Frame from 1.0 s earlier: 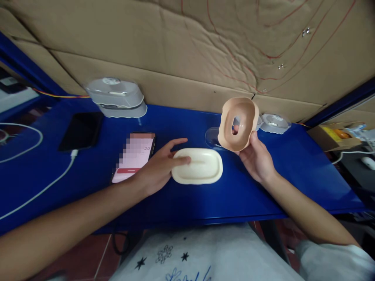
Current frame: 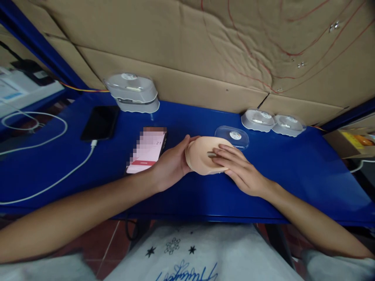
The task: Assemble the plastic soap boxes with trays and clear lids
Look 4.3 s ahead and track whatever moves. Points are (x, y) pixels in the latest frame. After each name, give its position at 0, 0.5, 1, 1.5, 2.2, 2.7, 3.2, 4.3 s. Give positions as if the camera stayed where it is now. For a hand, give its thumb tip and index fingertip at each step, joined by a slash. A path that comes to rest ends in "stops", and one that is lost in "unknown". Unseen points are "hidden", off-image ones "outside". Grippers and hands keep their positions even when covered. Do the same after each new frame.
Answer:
peach soap box shell: (208, 155) (208, 155) (208, 152) (208, 154) (210, 157) (287, 157) hidden (273, 123)
clear lid with sticker: (232, 137) (232, 137) (223, 135) (210, 150) (212, 154) (289, 153) hidden (275, 119)
grey soap box shell: (258, 121) (258, 121) (258, 121) (258, 121) (258, 121) (258, 121) (258, 121) (217, 154)
clear lid with sticker: (259, 117) (259, 117) (259, 117) (259, 117) (259, 117) (259, 117) (259, 117) (218, 149)
left hand: (192, 135)/(206, 140) (201, 140)/(207, 139) (194, 135)/(208, 139) (197, 136)/(210, 138) (199, 137)/(208, 140) (210, 155)/(212, 155) (210, 160)/(213, 162) (208, 173)/(207, 136)
right hand: (226, 172)/(213, 159) (223, 169)/(213, 149) (234, 152)/(229, 130) (220, 171)/(220, 146) (222, 177)/(219, 147) (299, 168)/(298, 150) unknown

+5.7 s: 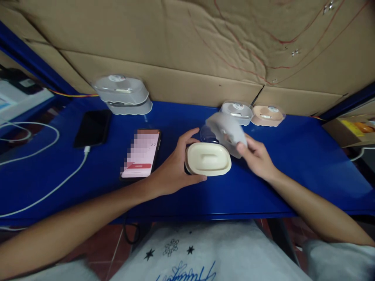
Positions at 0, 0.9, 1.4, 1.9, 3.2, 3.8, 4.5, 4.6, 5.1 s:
grey soap box shell: (226, 133) (206, 152) (214, 166) (204, 147) (207, 153) (205, 154) (203, 153) (202, 154) (233, 153)
cream soap tray: (208, 159) (210, 153) (213, 164) (205, 146) (207, 154) (208, 155) (206, 153) (205, 154) (234, 153)
clear lid with sticker: (210, 133) (210, 133) (218, 133) (211, 128) (209, 148) (207, 149) (205, 148) (204, 150) (234, 149)
left hand: (210, 180)/(197, 129) (211, 176)/(199, 126) (209, 182)/(202, 141) (205, 163)/(192, 129) (210, 171)/(199, 130) (211, 171)/(199, 130) (210, 172)/(197, 129) (210, 172)/(198, 130) (208, 171)/(201, 135)
right hand: (238, 143)/(226, 137) (214, 173)/(205, 151) (230, 144)/(225, 124) (230, 148)/(221, 130) (224, 168)/(217, 142) (223, 171)/(220, 146) (222, 170)/(216, 148) (222, 171)/(215, 149) (249, 167)/(241, 149)

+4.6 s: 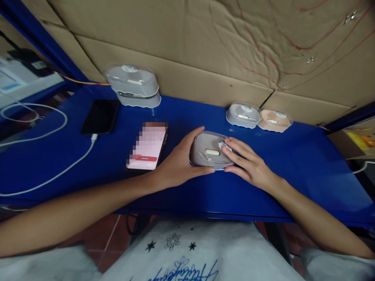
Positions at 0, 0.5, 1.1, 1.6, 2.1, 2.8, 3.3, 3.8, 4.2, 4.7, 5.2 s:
grey soap box shell: (212, 151) (239, 154) (288, 123) (275, 121) stops
cream soap tray: (212, 152) (239, 154) hidden hidden hidden hidden hidden hidden hidden hidden hidden
clear lid with sticker: (214, 148) (240, 150) (290, 119) (277, 117) stops
grey soap box shell: (243, 116) (243, 116) (243, 116) (201, 126) (225, 173) (231, 136) (238, 134) (217, 154) stops
cream soap tray: hidden hidden hidden hidden (224, 173) (215, 163) (218, 155) (209, 165) (206, 161) (213, 153) (215, 154)
clear lid with sticker: (244, 112) (244, 112) (244, 112) (202, 120) (231, 137) (231, 135) (231, 134) (231, 134) (231, 134) (231, 134) (233, 141)
left hand: (216, 170)/(206, 128) (213, 170)/(209, 133) (210, 167)/(216, 153) (205, 157)/(206, 129) (211, 189)/(219, 149) (213, 176)/(206, 130) (211, 163)/(208, 136) (214, 160)/(203, 137) (215, 168)/(204, 132) (217, 176)/(209, 126) (215, 171)/(204, 135)
right hand: (226, 171)/(224, 148) (253, 170)/(247, 151) (297, 128)/(293, 118) (202, 139)/(197, 125) (238, 154)/(228, 142) (244, 151)/(232, 151) (246, 151)/(235, 149) (221, 188)/(222, 154) (224, 176)/(221, 154) (225, 177)/(219, 156) (230, 154)/(234, 132)

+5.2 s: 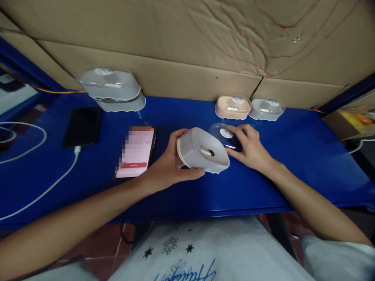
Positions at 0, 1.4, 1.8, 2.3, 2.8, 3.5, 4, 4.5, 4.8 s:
grey soap box shell: (204, 151) (196, 149) (203, 151) (204, 153) (203, 151) (200, 156) (218, 156) (301, 121) (282, 111)
cream soap tray: (205, 152) (203, 150) (206, 153) (208, 156) (207, 154) (206, 156) (222, 155) hidden hidden
clear lid with sticker: (224, 137) (215, 143) (210, 146) (210, 148) (208, 147) (202, 151) (220, 151) (303, 117) (284, 107)
left hand: (206, 171)/(192, 134) (209, 170)/(193, 127) (210, 173)/(198, 130) (212, 175)/(198, 134) (211, 172)/(198, 129) (210, 175)/(202, 131) (211, 175)/(208, 137) (208, 170)/(212, 157) (207, 170)/(212, 160)
right hand: (223, 150)/(226, 127) (225, 170)/(221, 136) (222, 173)/(218, 138) (223, 176)/(220, 138) (222, 174)/(218, 139) (214, 180)/(214, 145) (232, 174)/(226, 146) (309, 128)/(308, 116) (284, 118)/(289, 105)

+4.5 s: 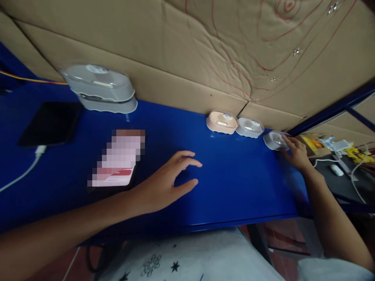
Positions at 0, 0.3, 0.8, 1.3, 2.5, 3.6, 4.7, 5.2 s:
peach soap box shell: (222, 123) (222, 123) (198, 137) (204, 167) (210, 146) (193, 163) (187, 158) (188, 159)
cream soap tray: hidden hidden hidden (201, 168) (197, 175) (196, 162) (189, 158) (190, 158)
clear lid with sticker: (223, 119) (223, 119) (199, 133) (204, 157) (209, 137) (209, 137) (190, 154) (190, 156)
grey soap box shell: (276, 141) (262, 131) stops
clear lid with sticker: (277, 138) (263, 128) stops
left hand: (198, 180)/(203, 168) (197, 180)/(203, 171) (192, 174)/(195, 146) (193, 186)/(193, 145) (191, 175)/(185, 142) (186, 152)/(190, 145) (176, 137)/(190, 143) unknown
right hand: (281, 148)/(280, 138) (263, 137)/(267, 127) (202, 146)/(199, 128) (214, 162)/(207, 149) (217, 162)/(206, 155) (202, 186)/(193, 160) (208, 173)/(202, 150) (207, 175)/(202, 152)

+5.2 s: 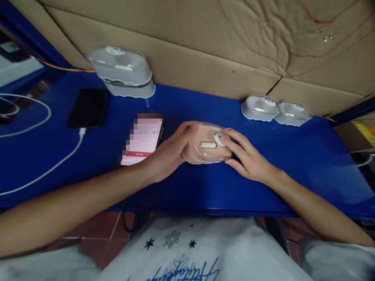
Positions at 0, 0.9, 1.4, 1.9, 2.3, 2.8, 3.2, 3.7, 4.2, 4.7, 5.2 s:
peach soap box shell: (207, 144) (207, 146) (244, 150) (320, 124) (286, 111) (291, 113) stops
cream soap tray: (208, 144) (209, 147) (244, 151) hidden hidden hidden hidden hidden hidden hidden hidden
clear lid with sticker: (209, 141) (209, 143) (246, 147) (323, 121) (287, 108) (293, 109) stops
grey soap box shell: (260, 109) (260, 109) (260, 109) (260, 109) (260, 109) (202, 143) (221, 159) (222, 165) (219, 143) (249, 114) (211, 146)
cream soap tray: hidden hidden hidden hidden hidden hidden (222, 158) (223, 164) (213, 173) (215, 147) (213, 151)
clear lid with sticker: (261, 105) (261, 105) (261, 105) (261, 105) (261, 105) (203, 138) (224, 153) (230, 133) (239, 129) stops
right hand: (225, 163)/(222, 138) (222, 170)/(220, 143) (252, 168)/(249, 144) (322, 126)/(321, 116) (273, 117)/(275, 97) (201, 157)/(194, 135) (229, 168)/(220, 144) (236, 139)/(231, 124) (227, 164)/(221, 147) (272, 126)/(254, 112) (224, 168)/(215, 147)

